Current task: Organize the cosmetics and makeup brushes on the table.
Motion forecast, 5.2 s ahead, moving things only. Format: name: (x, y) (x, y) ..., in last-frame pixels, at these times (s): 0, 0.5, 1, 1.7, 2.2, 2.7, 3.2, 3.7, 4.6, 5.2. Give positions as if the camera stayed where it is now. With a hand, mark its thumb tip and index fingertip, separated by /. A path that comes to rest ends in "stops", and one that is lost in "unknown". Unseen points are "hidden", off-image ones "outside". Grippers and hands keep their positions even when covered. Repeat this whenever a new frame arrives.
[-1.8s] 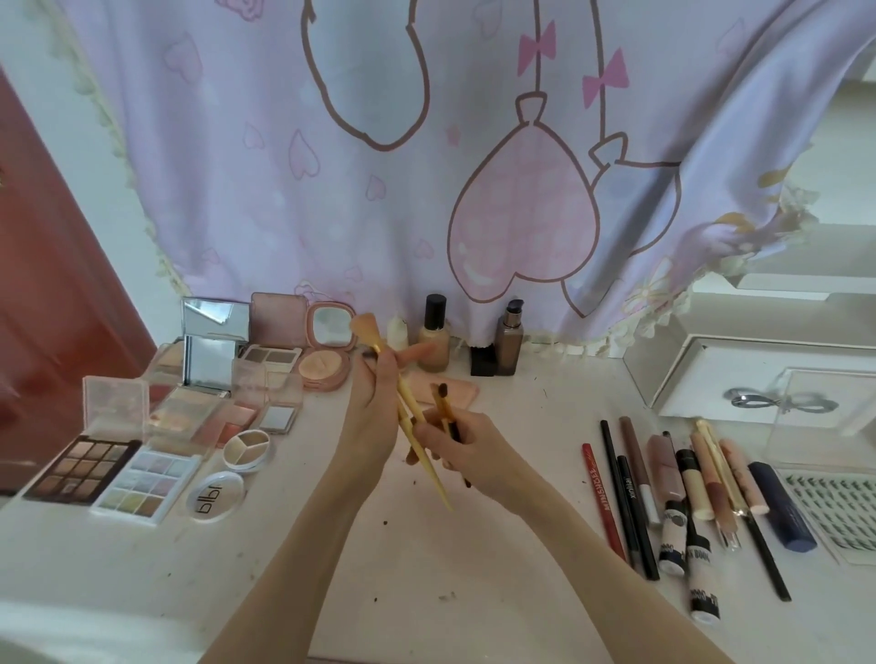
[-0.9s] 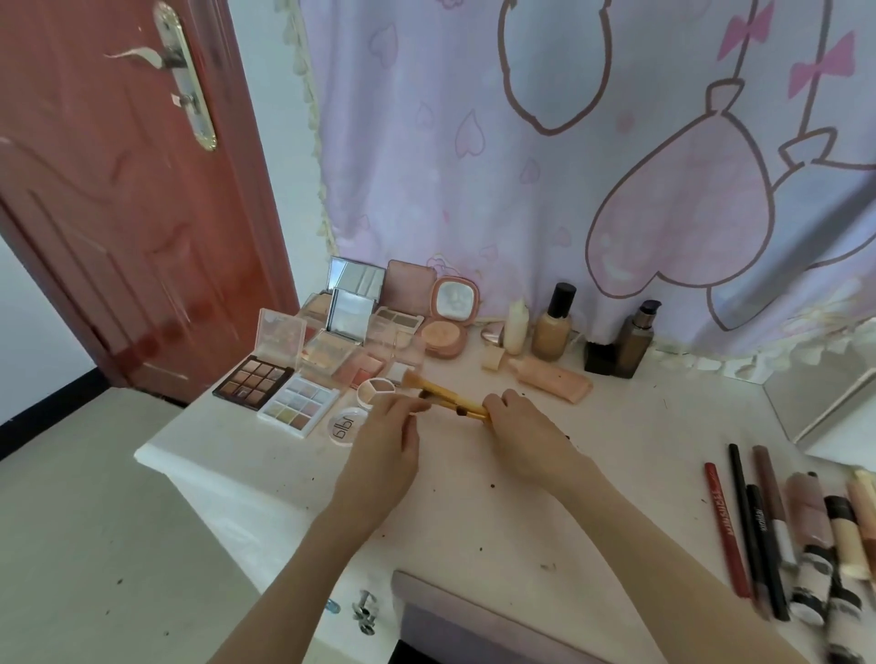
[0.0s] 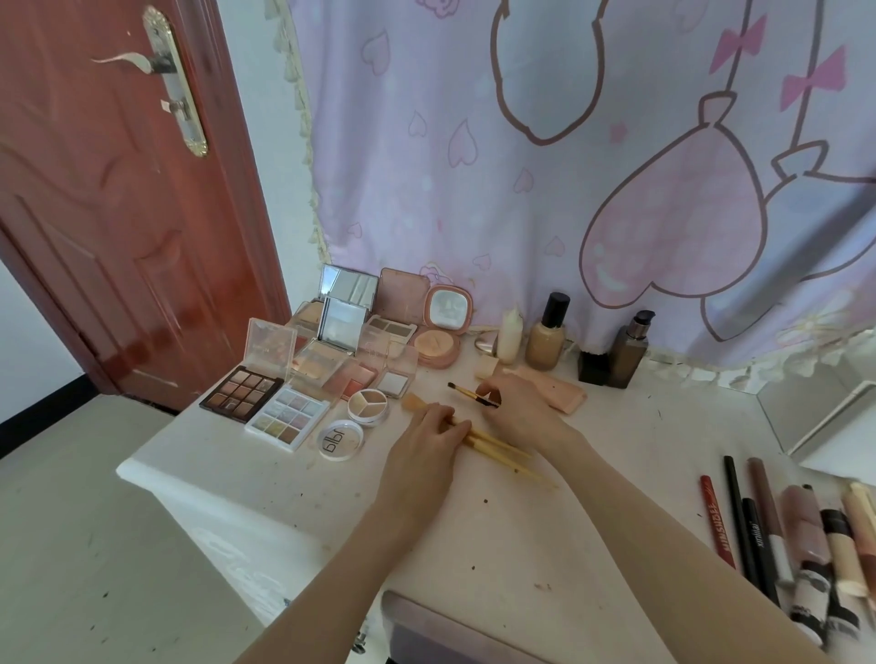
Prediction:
bunch of yellow makeup brushes: (479, 437) (483, 411) stops
red eyeliner pen: (716, 520) (716, 520) (716, 520) (729, 544) (768, 493) (786, 457) (797, 494) (780, 462) (775, 468) (783, 424)
left hand: (452, 435)/(468, 414) (465, 420)/(475, 398) (472, 416)/(475, 377) (711, 543)/(749, 537) (752, 479)/(765, 480) (748, 423)/(770, 424) (778, 465)/(790, 473) (754, 436)/(775, 451) (747, 425)/(760, 435) (676, 410)/(669, 412)
right hand: (487, 402)/(475, 385) (495, 429)/(495, 393) (500, 450)/(502, 408) (788, 530)/(762, 510) (780, 517)/(745, 484) (770, 468)/(742, 467) (794, 506)/(768, 507) (759, 468)/(761, 487) (727, 460)/(729, 456) (770, 428)/(765, 450)

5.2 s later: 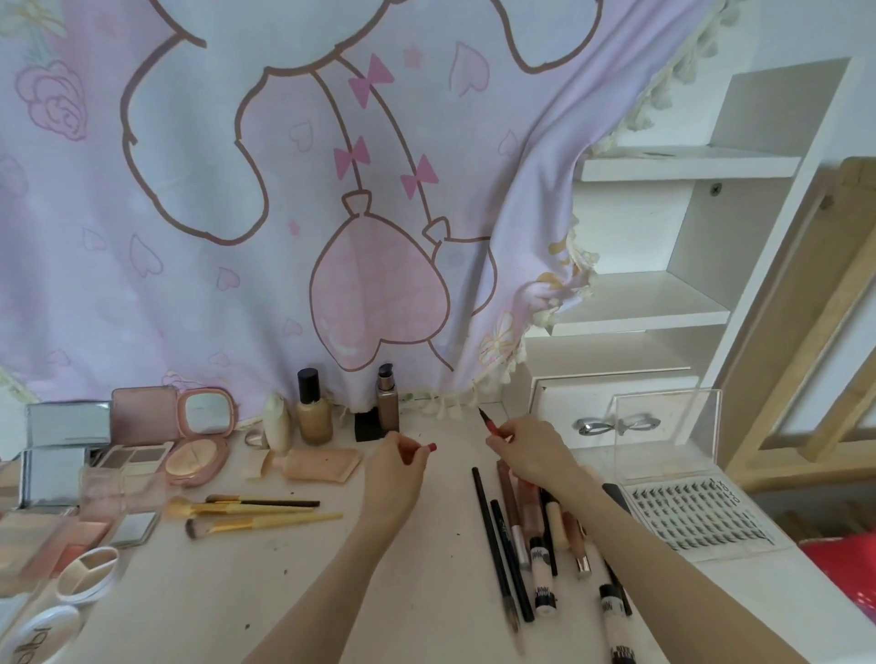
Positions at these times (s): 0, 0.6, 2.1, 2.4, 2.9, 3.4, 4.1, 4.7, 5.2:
red eyeliner pen: (494, 430) (482, 422) (514, 439) stops
red pen cap: (430, 448) (459, 438) (509, 445) stops
long black eyebrow pencil: (493, 541) (493, 541) (493, 541) (494, 543) (488, 472) (493, 485) (524, 460) (478, 475) (433, 476)
clear pencil cap: hidden hidden hidden hidden hidden hidden (412, 487) (403, 483) (411, 466)
left hand: (424, 445)/(418, 449) (460, 427)/(449, 436) (449, 475)/(463, 447) (438, 503)/(449, 471) (429, 503)/(447, 501) (440, 509)/(443, 514) (428, 501)/(426, 475) (411, 468)/(406, 472) (416, 446)/(422, 442)
right hand: (490, 435)/(492, 454) (493, 425)/(491, 423) (506, 469)/(501, 464) (477, 518)/(499, 509) (485, 462)/(492, 481) (476, 462)/(468, 492) (526, 437)/(511, 459) (455, 465)/(446, 457) (449, 473)/(429, 448)

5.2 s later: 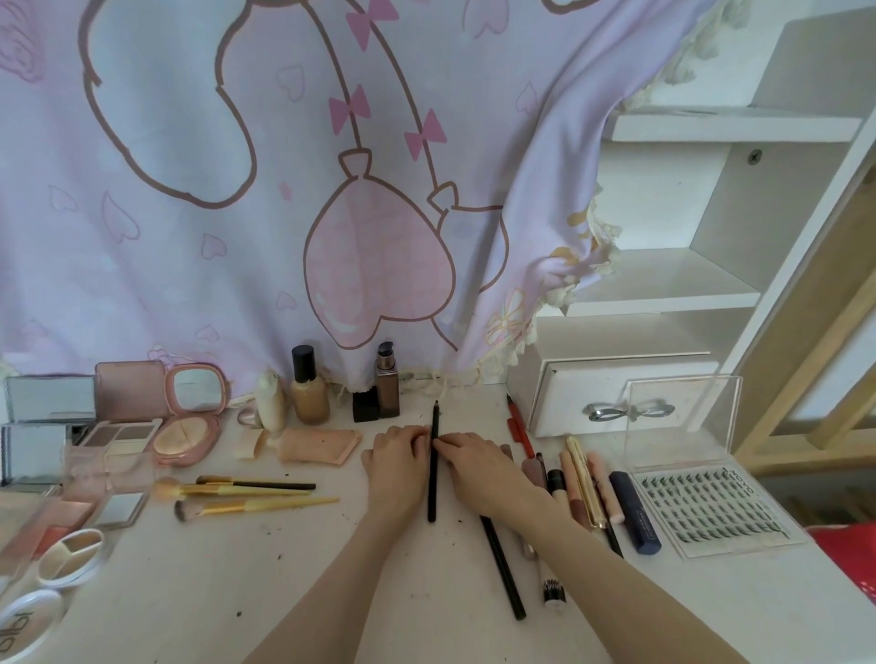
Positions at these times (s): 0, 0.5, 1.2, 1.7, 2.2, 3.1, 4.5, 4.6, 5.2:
clear pencil cap: (408, 451) (415, 434) stops
black eyeliner pen: (504, 567) (504, 567) (482, 569) (419, 495) (441, 523) (384, 555) (429, 471) (432, 462) (457, 445)
left hand: (416, 429)/(422, 425) (405, 455)/(411, 412) (403, 482)/(411, 460) (393, 481)/(395, 472) (390, 486)/(399, 472) (358, 477)/(373, 478) (423, 426)/(421, 417) (420, 419)/(418, 414) (443, 413)/(435, 405)
right hand: (450, 457)/(429, 431) (451, 448)/(439, 419) (464, 514)/(471, 516) (449, 465)/(446, 471) (449, 467)/(426, 482) (400, 545)/(372, 518) (433, 476)/(422, 484) (445, 468)/(434, 471) (467, 450)/(478, 422)

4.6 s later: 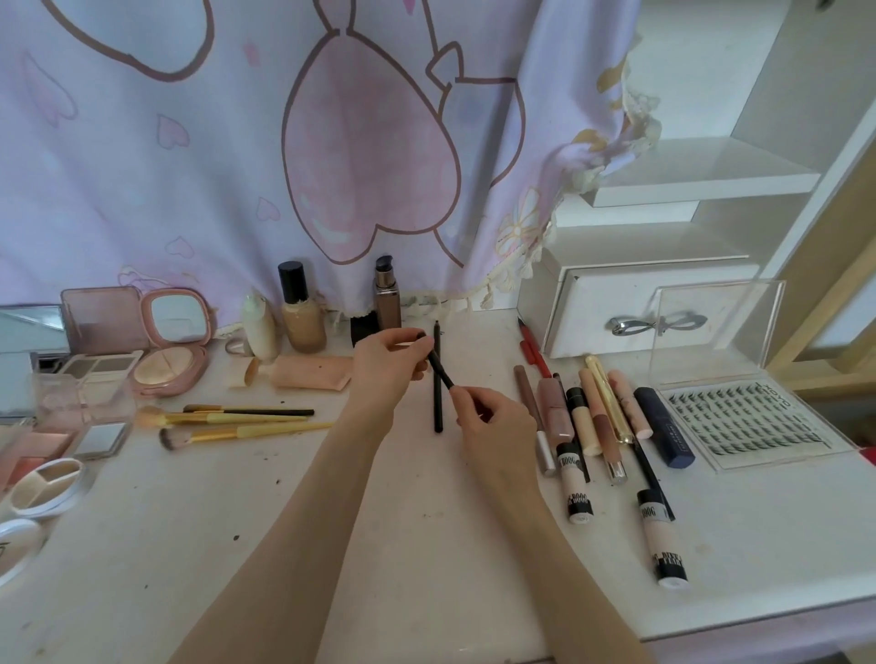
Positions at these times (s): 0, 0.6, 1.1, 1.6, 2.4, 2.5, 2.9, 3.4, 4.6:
long black eyebrow pencil: (438, 381) (438, 381) (438, 381) (436, 354) (431, 375) stops
black eyeliner pen: (442, 374) (468, 361) (455, 371) (448, 364) (442, 353) stops
black eyeliner cap: hidden (449, 337) (442, 372) (438, 368) (438, 359) stops
slim brown lip gloss tube: (528, 398) (528, 398) (528, 398) (528, 398) (528, 398) (528, 398) (528, 398) (528, 398) (495, 397)
left hand: (426, 337)/(423, 333) (451, 334)/(442, 327) (429, 345)/(434, 340) (422, 375)/(428, 363) (415, 381)/(425, 363) (409, 378)/(418, 355) (402, 386)/(432, 348) (405, 383)/(431, 347) (404, 419)/(404, 381)
right hand: (456, 386)/(444, 390) (479, 370)/(489, 342) (476, 388)/(467, 370) (450, 385)/(440, 363) (450, 374)/(444, 348) (448, 370)/(447, 347) (453, 372)/(445, 345) (455, 371)/(444, 344) (515, 395)/(526, 397)

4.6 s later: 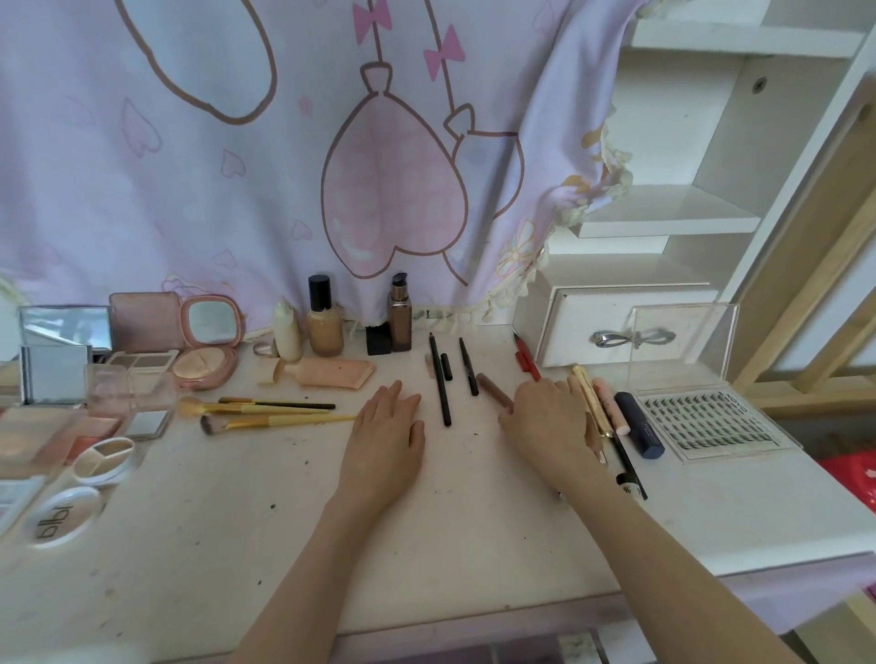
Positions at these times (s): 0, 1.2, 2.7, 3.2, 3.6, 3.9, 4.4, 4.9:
slim brown lip gloss tube: (495, 393) (399, 417) (322, 425) (316, 423) (274, 415) (185, 442) (179, 421) (188, 419)
lip gloss wand with white handle: hidden hidden (343, 387) (393, 337) (368, 361) (292, 383) (245, 392) (229, 404)
left hand: (416, 413)/(415, 382) (398, 430)/(389, 431) (316, 440)/(325, 418) (309, 438)/(315, 416) (275, 428)/(282, 407) (188, 441)/(197, 426) (183, 435)/(182, 411) (195, 449)/(200, 427)
right hand: (512, 395)/(521, 398) (408, 373)/(416, 396) (335, 368)/(343, 379) (427, 287)/(418, 313) (384, 387)/(370, 391) (302, 422)/(286, 416) (246, 422)/(247, 413) (237, 433)/(244, 426)

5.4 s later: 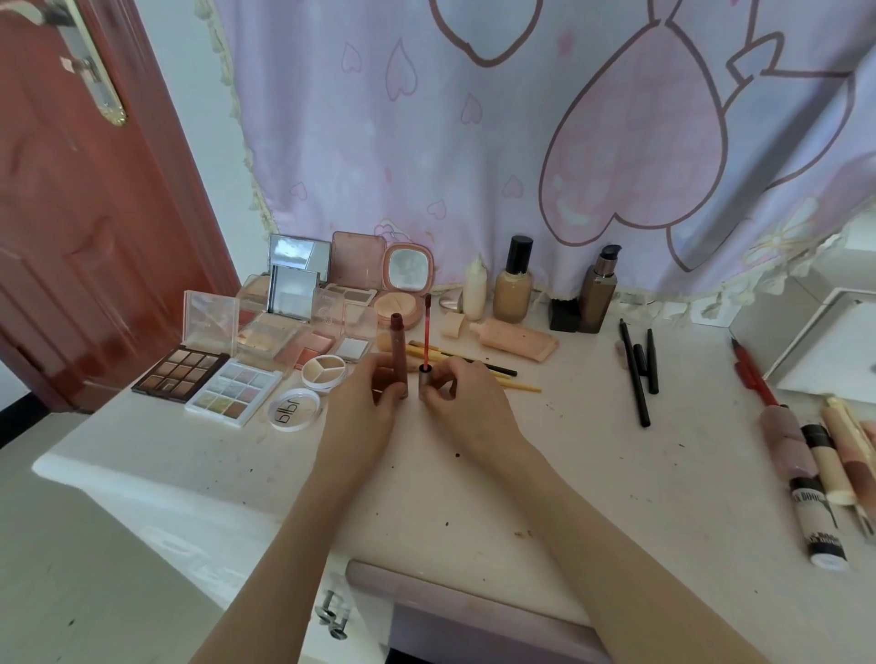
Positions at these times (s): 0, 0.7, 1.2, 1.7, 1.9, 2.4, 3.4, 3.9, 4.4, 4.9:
lip gloss wand with white handle: (426, 346) (426, 348) (423, 351) (444, 333) (434, 353) (446, 388) (451, 397) stops
dusty pink lip tint bottle: (788, 444) (788, 444) (788, 444) (788, 444) (788, 444) (788, 444) (788, 444) (788, 444) (767, 423) (653, 448)
left hand: (396, 386)/(402, 364) (400, 388)/(408, 371) (402, 388)/(411, 372) (404, 386)/(408, 374) (401, 393)/(405, 378) (399, 401)/(399, 386) (463, 431)/(460, 405) (620, 443)/(586, 388) (622, 441)/(591, 383) (670, 456)/(651, 441)
right hand: (419, 374)/(424, 379) (420, 383)/(422, 383) (418, 386)/(422, 378) (437, 375)/(437, 369) (450, 387)/(449, 383) (463, 393)/(460, 386) (511, 399)/(507, 375) (793, 421)/(806, 440) (773, 419)/(793, 426) (672, 419)/(649, 458)

